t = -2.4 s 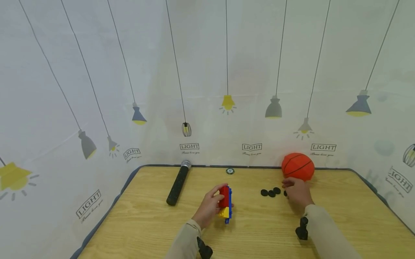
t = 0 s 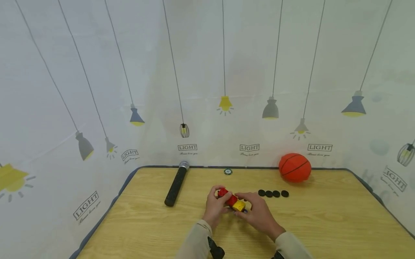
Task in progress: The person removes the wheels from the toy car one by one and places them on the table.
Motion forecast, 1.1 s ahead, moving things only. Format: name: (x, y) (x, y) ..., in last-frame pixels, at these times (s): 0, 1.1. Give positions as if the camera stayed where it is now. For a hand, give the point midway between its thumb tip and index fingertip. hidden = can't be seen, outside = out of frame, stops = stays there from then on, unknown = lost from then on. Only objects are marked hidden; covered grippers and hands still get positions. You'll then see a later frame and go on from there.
right hand: (234, 199) (245, 190)

